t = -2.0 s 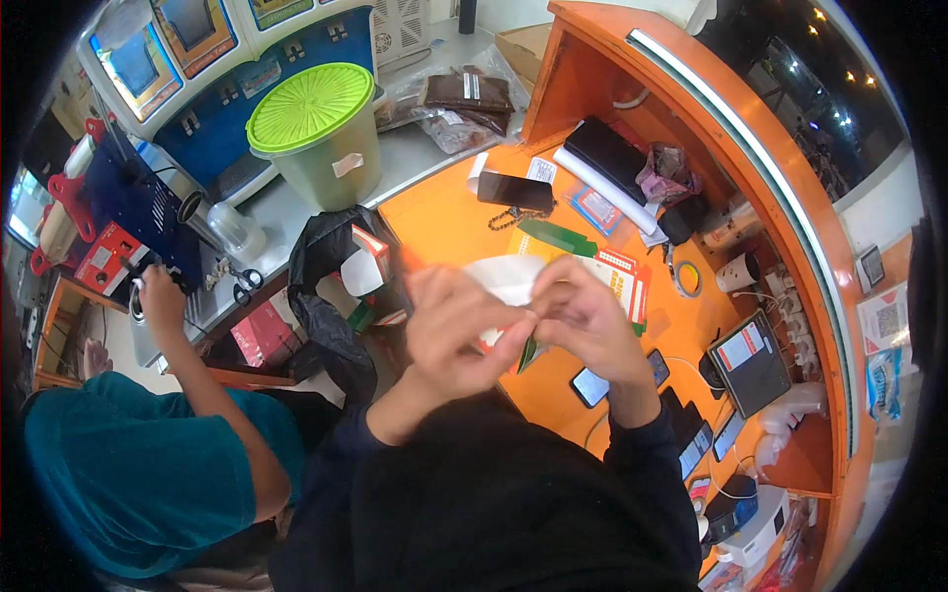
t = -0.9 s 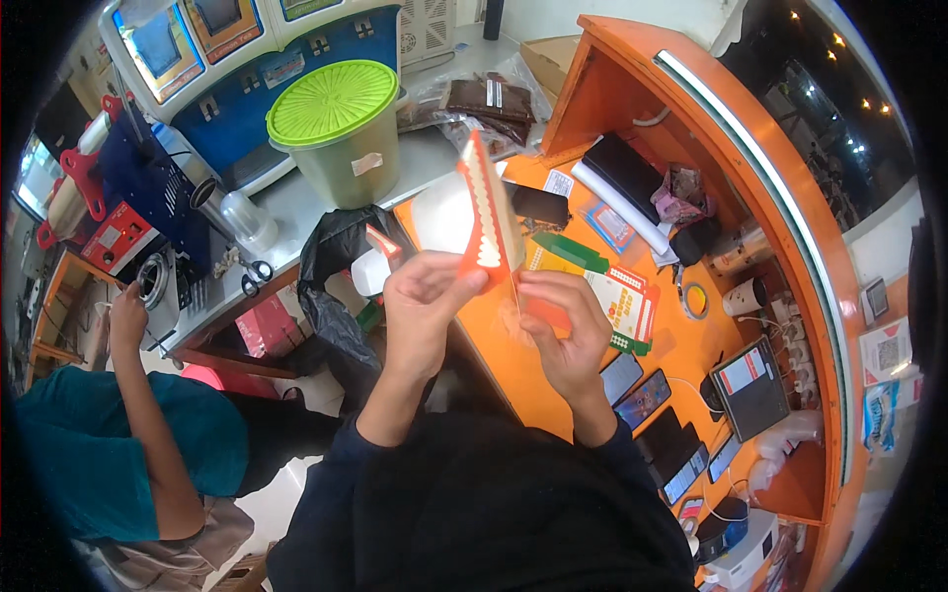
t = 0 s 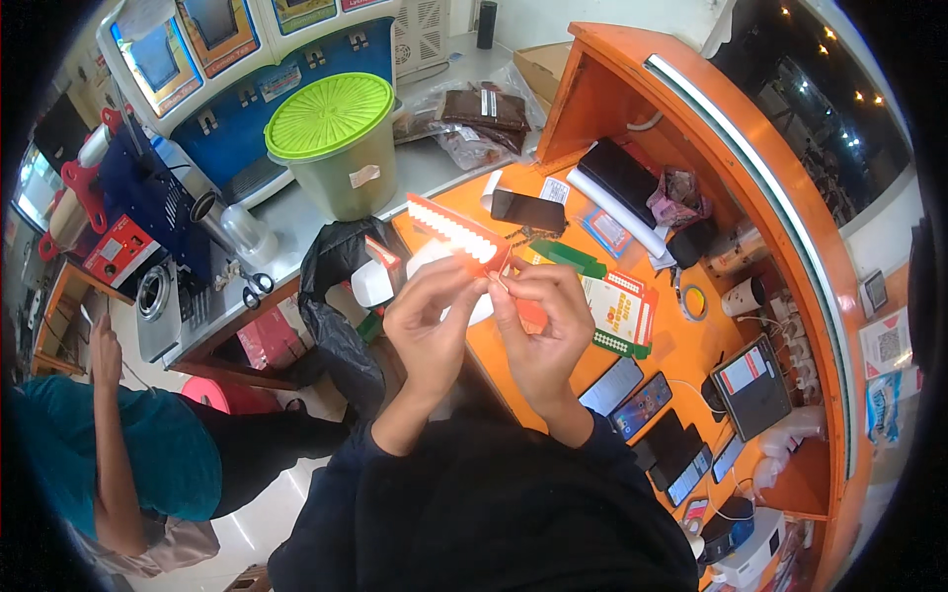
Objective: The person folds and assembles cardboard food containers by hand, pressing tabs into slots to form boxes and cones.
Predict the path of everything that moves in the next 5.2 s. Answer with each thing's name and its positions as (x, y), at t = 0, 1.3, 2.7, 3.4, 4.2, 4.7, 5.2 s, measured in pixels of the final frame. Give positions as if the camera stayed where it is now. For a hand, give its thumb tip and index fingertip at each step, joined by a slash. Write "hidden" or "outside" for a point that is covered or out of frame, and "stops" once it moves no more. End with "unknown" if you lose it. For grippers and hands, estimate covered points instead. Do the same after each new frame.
orange and white printed cardboard food box: (467, 259) (489, 261) (329, 286) stops
left hand: (483, 288)/(474, 274) (477, 299)/(476, 281) (270, 364)/(270, 355) (177, 299)/(177, 290) (179, 314)/(180, 306) (192, 318)/(192, 308) (196, 321)/(194, 309)
right hand: (492, 288)/(505, 285) (489, 283)/(506, 231) (429, 357)/(427, 362) (409, 331)/(407, 336) (382, 334)/(381, 338) (355, 338)/(356, 343) (346, 340)/(348, 345)

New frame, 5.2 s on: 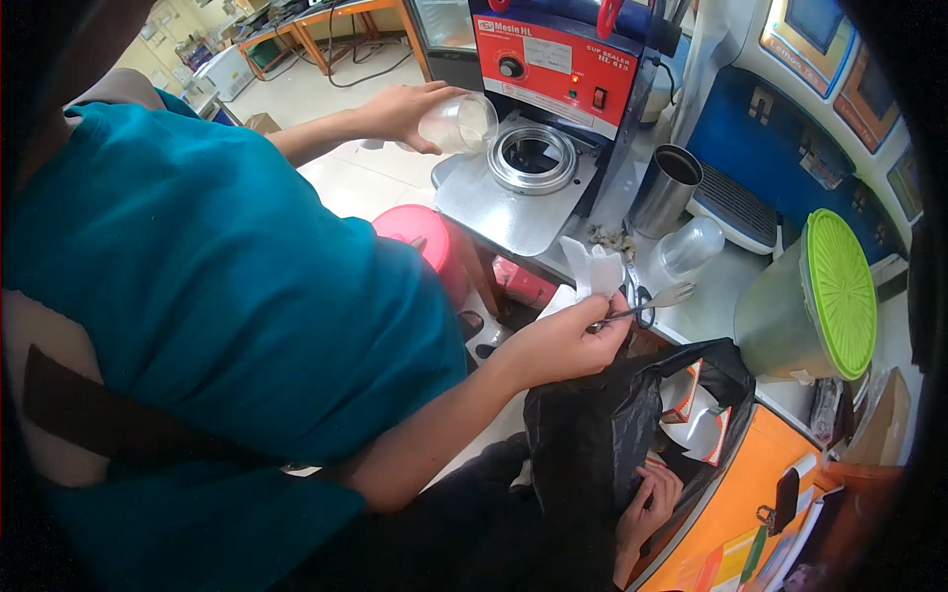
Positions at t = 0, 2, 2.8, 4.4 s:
left hand: (590, 303)/(601, 287) (590, 299)/(596, 287) (586, 291)/(595, 280) (600, 529)/(633, 522)

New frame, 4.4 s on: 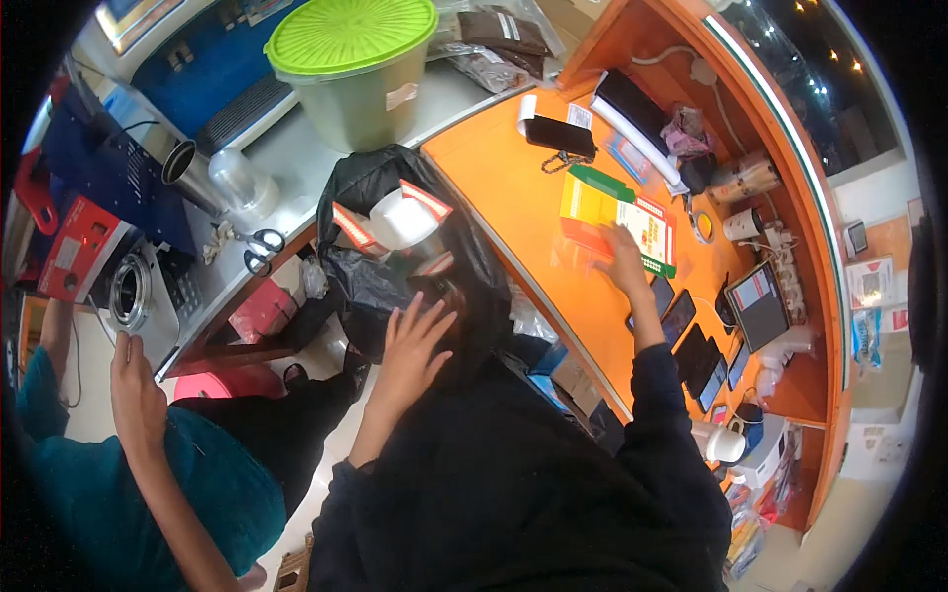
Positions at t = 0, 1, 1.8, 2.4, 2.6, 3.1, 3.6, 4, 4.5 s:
yellow, green and orange printed cardboard food box: (615, 222) (621, 219) (609, 214) (495, 210) (502, 216) (517, 191) (514, 191) (497, 188) (415, 204)
left hand: (448, 352)/(451, 319) (498, 344)/(494, 314) (565, 305)/(551, 267) (492, 239)/(485, 232) (527, 238)/(524, 228) (495, 214)/(491, 203) (536, 225)/(531, 215) (525, 232)/(520, 220) (510, 236)/(489, 213)
right hand: (596, 257)/(605, 226) (597, 245)/(601, 229) (622, 191)/(618, 182) (563, 231)/(564, 226) (554, 214)/(564, 208) (551, 229)/(565, 219) (563, 213)/(574, 212) (542, 221)/(558, 217) (494, 250)/(499, 203)

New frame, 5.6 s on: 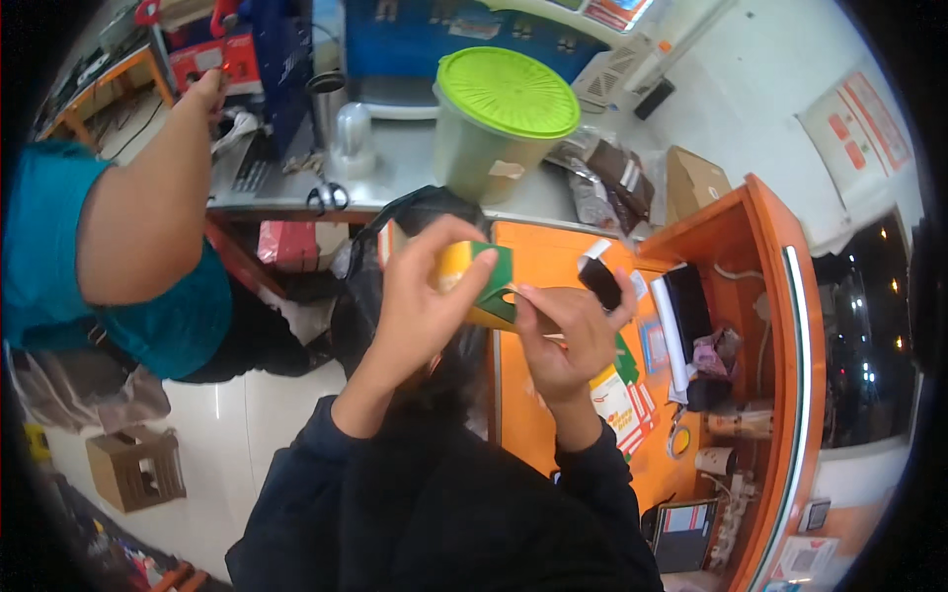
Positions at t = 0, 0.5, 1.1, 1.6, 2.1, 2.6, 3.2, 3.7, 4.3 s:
yellow, green and orange printed cardboard food box: (477, 281) (477, 285) (527, 189) (467, 220) (445, 330) (456, 251) (484, 261) (448, 263) (504, 286)
left hand: (493, 259)/(483, 252) (554, 325)/(554, 317) (511, 351)/(517, 344) (514, 291)/(505, 264) (513, 328)/(506, 300) (541, 314)/(519, 278) (458, 331)/(449, 278) (441, 344)/(427, 281) (447, 369)/(462, 298)
right hand: (530, 299)/(536, 291) (560, 328)/(571, 322) (570, 293)/(578, 281) (550, 315)/(554, 315) (576, 305)/(577, 315) (512, 327)/(539, 294) (592, 310)/(589, 296) (545, 352)/(563, 345) (539, 402)/(538, 323)

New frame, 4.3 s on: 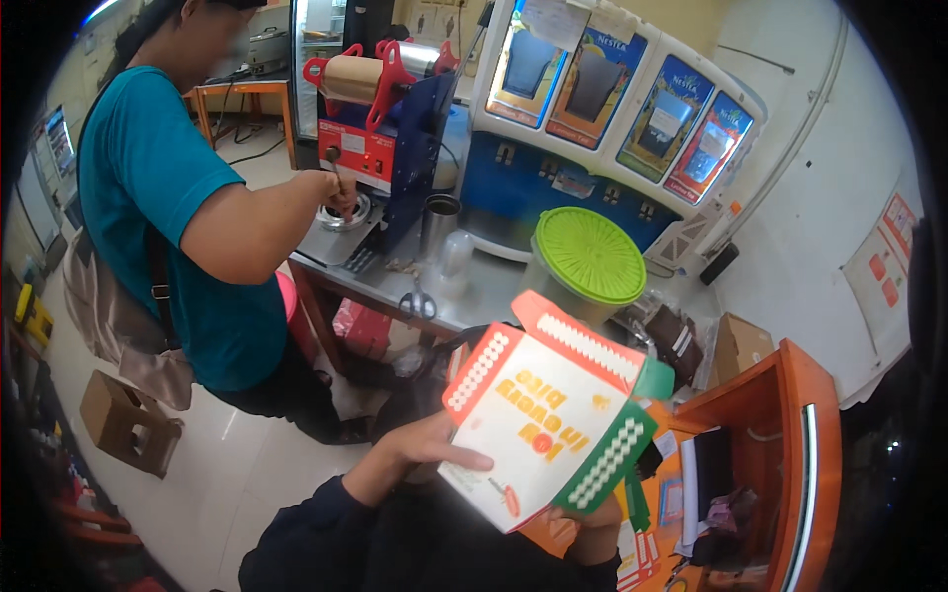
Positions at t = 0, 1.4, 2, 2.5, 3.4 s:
yellow, green and orange printed cardboard food box: (545, 414) (533, 413) (487, 433) (525, 483) (531, 450)
left hand: (486, 466)/(510, 417) (537, 434)/(529, 423) (546, 474)/(539, 467) (577, 453)/(555, 454) (550, 425)/(547, 402)
right hand: (552, 508)/(566, 447) (548, 442)/(555, 439) (530, 470)/(534, 466) (565, 460)/(554, 466) (565, 458)/(578, 440)

